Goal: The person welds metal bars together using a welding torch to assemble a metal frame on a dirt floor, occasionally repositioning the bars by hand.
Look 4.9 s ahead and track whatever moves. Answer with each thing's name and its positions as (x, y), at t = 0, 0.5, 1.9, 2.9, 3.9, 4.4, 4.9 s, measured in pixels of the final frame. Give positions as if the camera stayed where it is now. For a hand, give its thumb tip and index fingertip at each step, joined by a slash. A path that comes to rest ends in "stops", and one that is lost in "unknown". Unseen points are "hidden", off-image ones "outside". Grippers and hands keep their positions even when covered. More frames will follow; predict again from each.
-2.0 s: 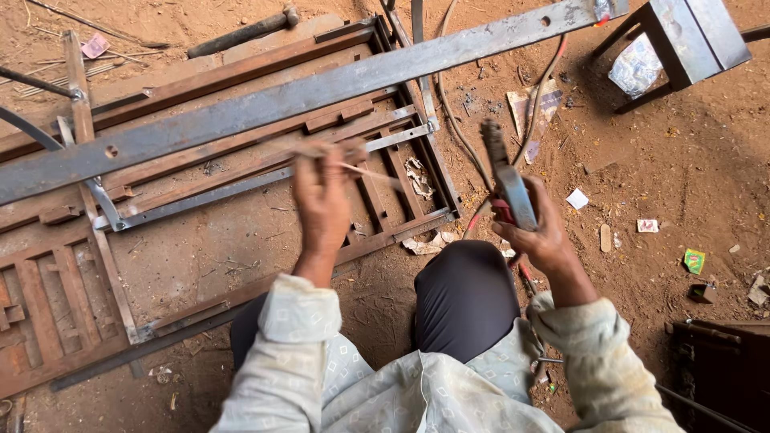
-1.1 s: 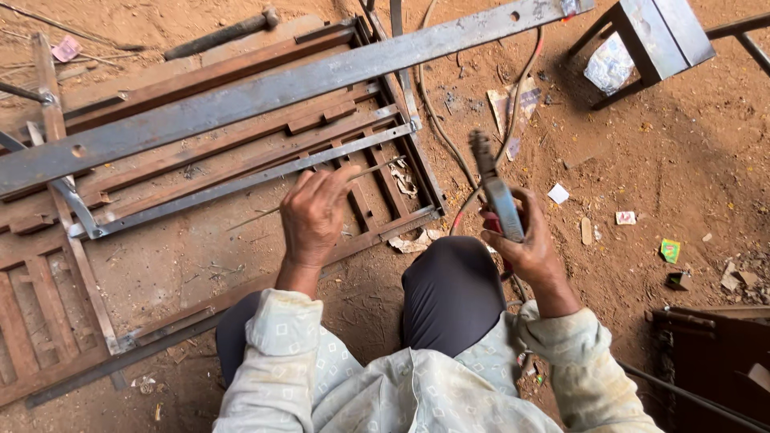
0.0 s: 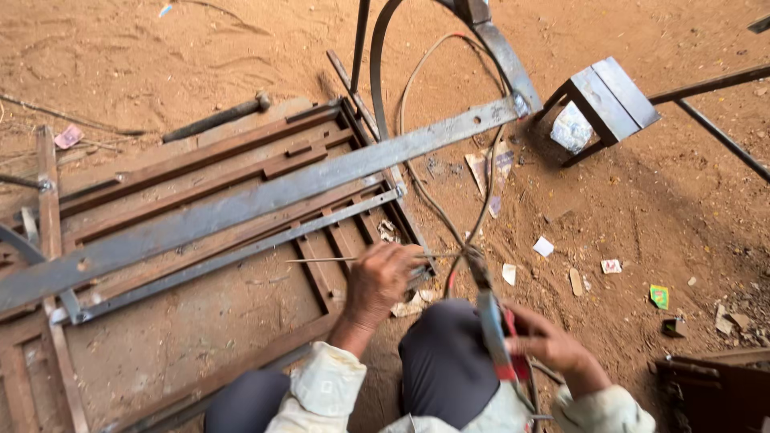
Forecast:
red and blue electrode holder: (491, 315) (634, 323) (557, 414) (509, 371) (750, 411) (500, 404) (499, 395)
thin welding rod: (375, 257) hidden (529, 108) (514, 87) (672, 117) (508, 117) (505, 129)
left hand: (422, 257)/(422, 249) (355, 221)/(311, 160) (332, 221)/(301, 223) (333, 222)/(305, 225) (332, 219)/(310, 223) (331, 215)/(305, 218) (325, 222)/(314, 223)
right hand: (507, 347)/(491, 309) (630, 378)/(629, 346) outside outside outside outside outside

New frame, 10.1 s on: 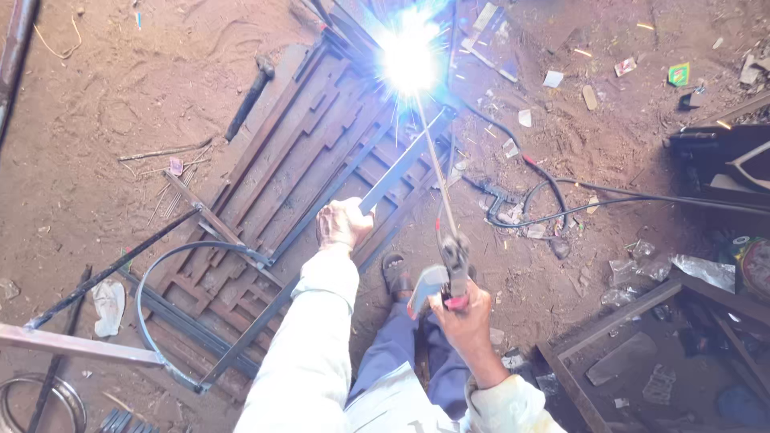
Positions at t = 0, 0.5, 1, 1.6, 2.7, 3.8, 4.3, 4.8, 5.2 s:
thin welding rod: (434, 158) (431, 157) (430, 156) (433, 155) (445, 143) (434, 146) stops

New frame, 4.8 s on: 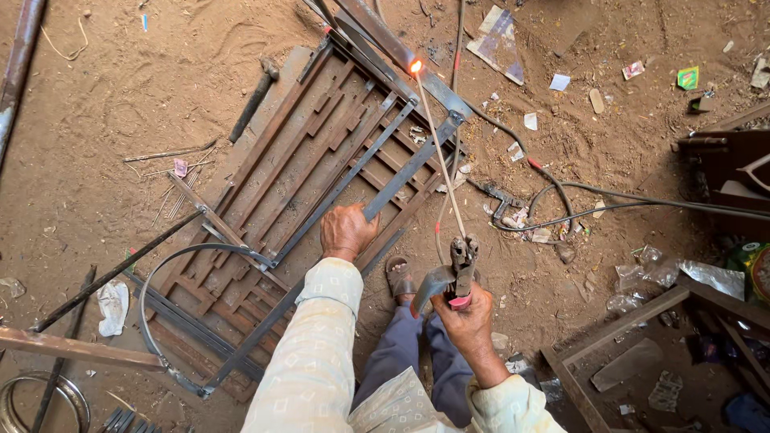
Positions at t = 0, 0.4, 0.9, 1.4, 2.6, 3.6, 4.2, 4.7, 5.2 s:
thin welding rod: (440, 155) (441, 158) (457, 164) (444, 148) (440, 153) stops

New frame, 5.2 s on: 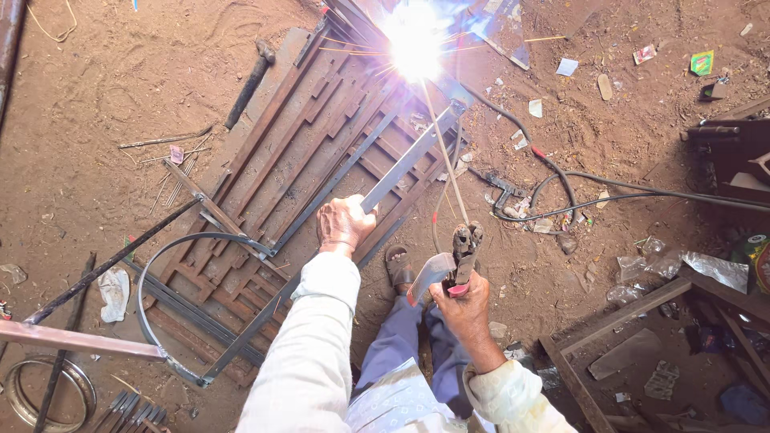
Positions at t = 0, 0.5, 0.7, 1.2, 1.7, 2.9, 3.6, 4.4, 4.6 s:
thin welding rod: (444, 147) (451, 134) (449, 137) (449, 144) (447, 135) (443, 137) (443, 144) (460, 151) (445, 143)

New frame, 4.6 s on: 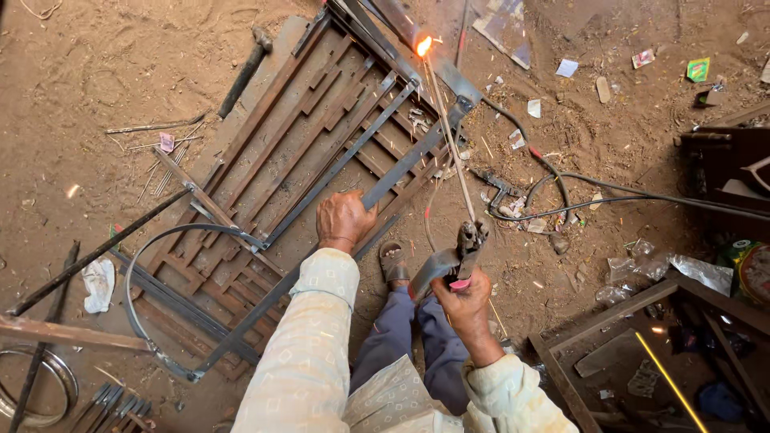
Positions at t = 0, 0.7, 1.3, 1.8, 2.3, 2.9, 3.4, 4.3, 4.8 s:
red and blue electrode holder: (464, 255) (469, 273) (466, 251) (481, 287) (489, 257) (257, 326) (191, 355) (197, 340) (195, 340)
thin welding rod: (451, 140) (468, 148) (449, 135) (476, 141) (403, 136) (258, 257) (151, 345) (163, 346) (163, 346)
left hand: (379, 200)/(363, 201) (378, 199)/(364, 204) (380, 201)/(363, 206) (378, 199)/(365, 204) (384, 186)/(366, 166) (258, 257)/(275, 280) (256, 264)/(266, 273) (242, 259)/(256, 268) (233, 257)/(247, 265)
right hand: (437, 281)/(441, 275) (439, 281)/(442, 278) (434, 274)/(438, 277) (440, 288)/(455, 290) (472, 296)/(476, 284) (300, 355)/(272, 339) (229, 375)/(202, 355) (226, 355)/(213, 339) (226, 356)/(214, 341)

